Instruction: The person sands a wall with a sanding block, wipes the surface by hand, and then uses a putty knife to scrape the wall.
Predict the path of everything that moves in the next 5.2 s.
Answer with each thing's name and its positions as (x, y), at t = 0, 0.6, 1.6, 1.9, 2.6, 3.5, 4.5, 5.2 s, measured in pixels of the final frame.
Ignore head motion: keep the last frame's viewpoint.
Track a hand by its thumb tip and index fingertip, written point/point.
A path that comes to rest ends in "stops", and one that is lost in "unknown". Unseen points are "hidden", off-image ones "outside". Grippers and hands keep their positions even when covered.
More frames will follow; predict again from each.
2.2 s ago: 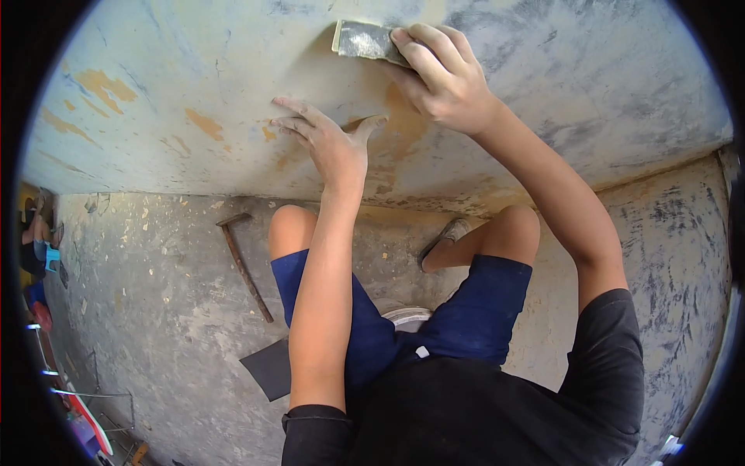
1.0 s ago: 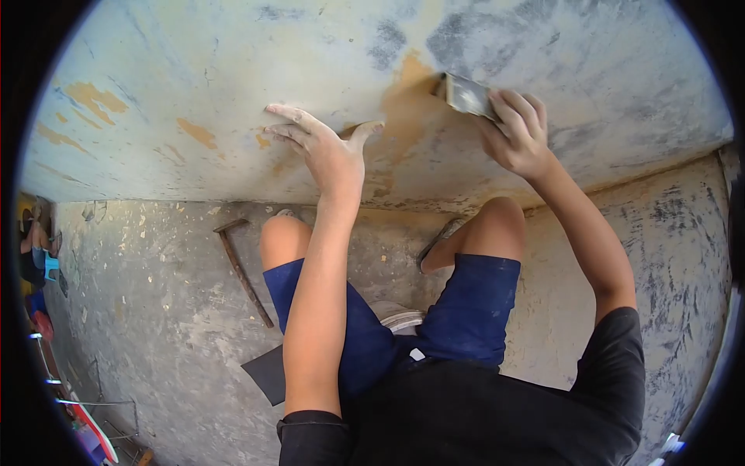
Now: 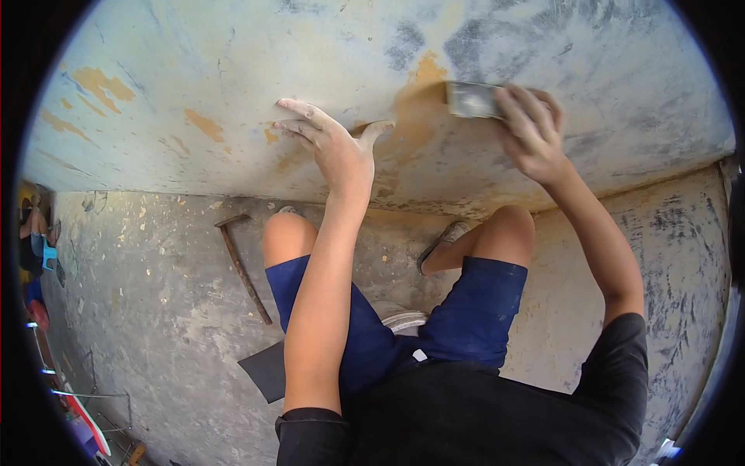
dark gray sandpaper sheet: (476, 100) (483, 93) (415, 147) (399, 134) (408, 110) (406, 107) (425, 108) (423, 106)
small pale sanding block: (474, 100) (481, 93) (399, 156) (381, 140) (384, 106) (384, 105) (410, 106) (403, 101)
right hand: (498, 125)/(494, 112) (503, 119)/(490, 103) (403, 189)/(416, 159) (393, 172)/(416, 154) (403, 122)/(396, 122) (399, 123)/(393, 125) (415, 123)/(410, 128) (411, 120)/(407, 123)

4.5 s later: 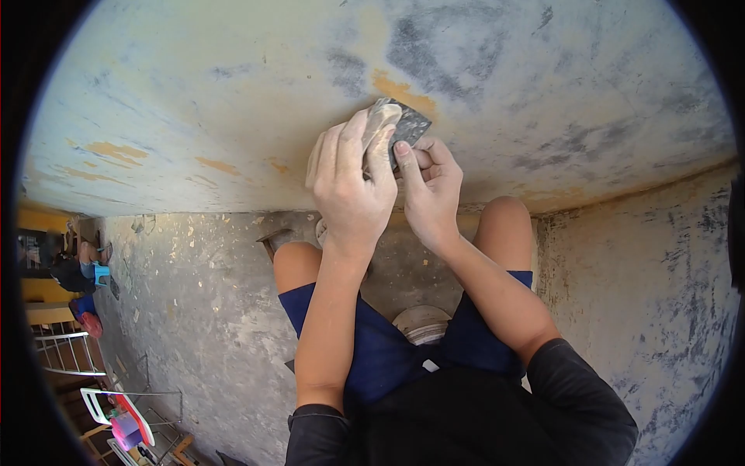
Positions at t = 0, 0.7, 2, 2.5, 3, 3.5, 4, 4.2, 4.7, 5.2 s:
dark gray sandpaper sheet: (403, 128) (399, 126) (400, 129) (404, 116) (410, 144) (410, 164) (395, 162) (399, 160) (398, 157) (393, 161)
small pale sanding block: (380, 133) (369, 129) (370, 131) (374, 120) (386, 149) (392, 183) (387, 176) stops
left hand: (380, 131)/(365, 113) (365, 124)/(350, 107) (369, 122)/(350, 109) (374, 111)/(352, 99) (389, 142)/(370, 130) (389, 166)/(380, 159) (383, 172)/(372, 161) (375, 171)/(371, 160) (378, 175)/(372, 157) (375, 174)/(377, 155)
right hand: (398, 145)/(395, 150) (391, 143)/(389, 146) (401, 138)/(398, 139) (408, 132)/(405, 131) (414, 155)/(412, 154) (411, 189)/(436, 169) (390, 207)/(398, 176) (394, 204)/(399, 174) (403, 198)/(402, 170) (401, 198)/(405, 172)

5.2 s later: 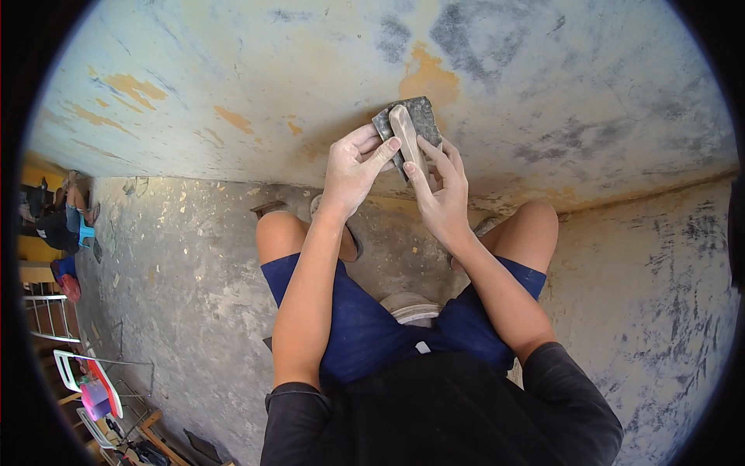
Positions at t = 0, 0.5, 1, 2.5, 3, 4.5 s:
dark gray sandpaper sheet: (412, 128) (396, 150) (399, 158) (390, 186) (394, 188) (378, 73)
small pale sanding block: (407, 140) (419, 160) (437, 201) hidden (423, 202) hidden
left hand: (396, 136)/(397, 122) (382, 148)/(382, 142) (381, 153)/(374, 157) (374, 175)/(370, 178) (375, 175)/(374, 176) (398, 87)/(369, 51)
right hand: (415, 163)/(420, 142) (427, 176)/(431, 161) (424, 208)/(439, 206) (424, 209)/(442, 208) (405, 217)/(409, 216) (421, 157)/(437, 111)

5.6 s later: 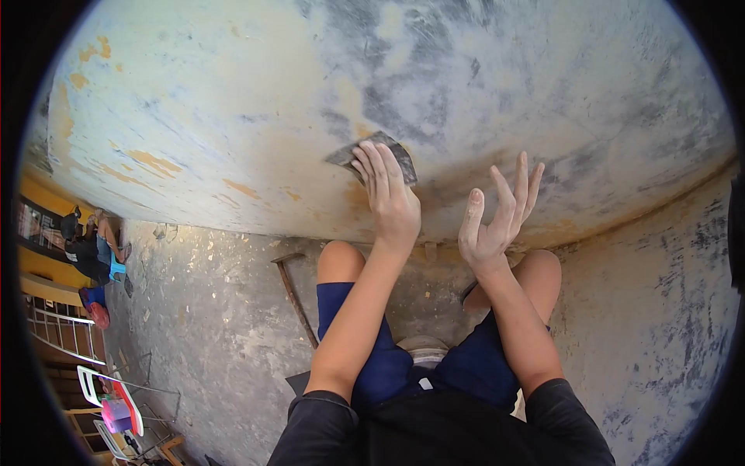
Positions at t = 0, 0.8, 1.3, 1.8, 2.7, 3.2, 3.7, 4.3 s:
dark gray sandpaper sheet: (375, 158) (378, 163) (368, 152) (348, 142) (379, 157) (347, 141) (369, 150) (362, 147)
left hand: (385, 175)/(372, 141) (393, 178)/(383, 144) (382, 168)/(372, 130) (372, 162)/(353, 126) (395, 170)/(388, 134) (367, 160)/(350, 124) (384, 168)/(374, 129) (377, 164)/(363, 125)
right hand: (479, 189)/(498, 167) (459, 192)/(474, 169) unknown

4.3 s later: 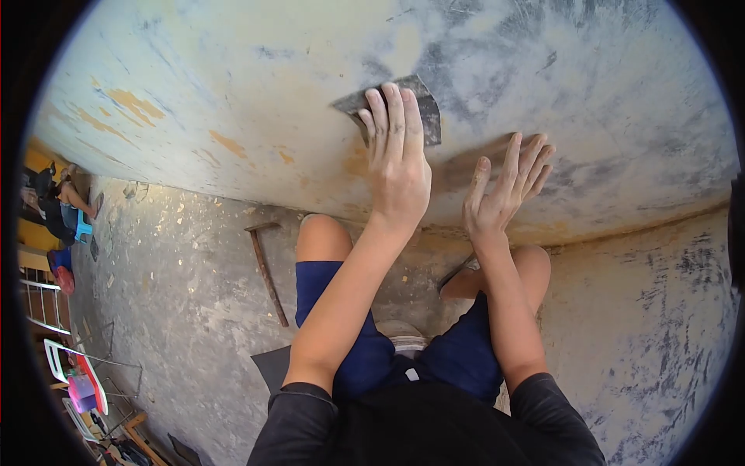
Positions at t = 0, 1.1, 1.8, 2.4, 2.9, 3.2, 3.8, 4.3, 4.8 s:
dark gray sandpaper sheet: (392, 111) (391, 101) (380, 97) (391, 97) (392, 117) (383, 112) (378, 94) (407, 128) (382, 96)
left hand: (403, 133)/(403, 86) (405, 129)/(402, 79) (399, 124)/(390, 75) (410, 128)/(407, 81) (400, 144)/(399, 99) (396, 136)/(394, 94) (397, 128)/(396, 81) (418, 150)/(420, 105) (396, 123)/(390, 73)

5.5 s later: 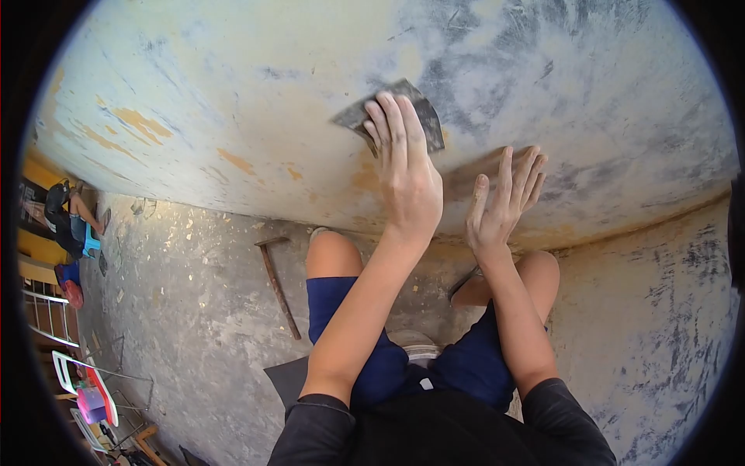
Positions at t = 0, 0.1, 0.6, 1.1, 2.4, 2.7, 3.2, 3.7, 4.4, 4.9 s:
dark gray sandpaper sheet: (392, 116) (408, 142) (397, 118) (392, 118) (405, 138) (414, 150) (388, 119) (408, 142) (417, 145) (405, 131)
left hand: (411, 145)/(401, 97) (422, 164)/(419, 118) (413, 141)/(405, 93) (407, 145)/(400, 97) (414, 160)/(420, 118) (420, 169)/(427, 128) (399, 144)/(401, 96) (417, 166)/(423, 124) (429, 165)/(435, 123) (414, 157)/(420, 110)

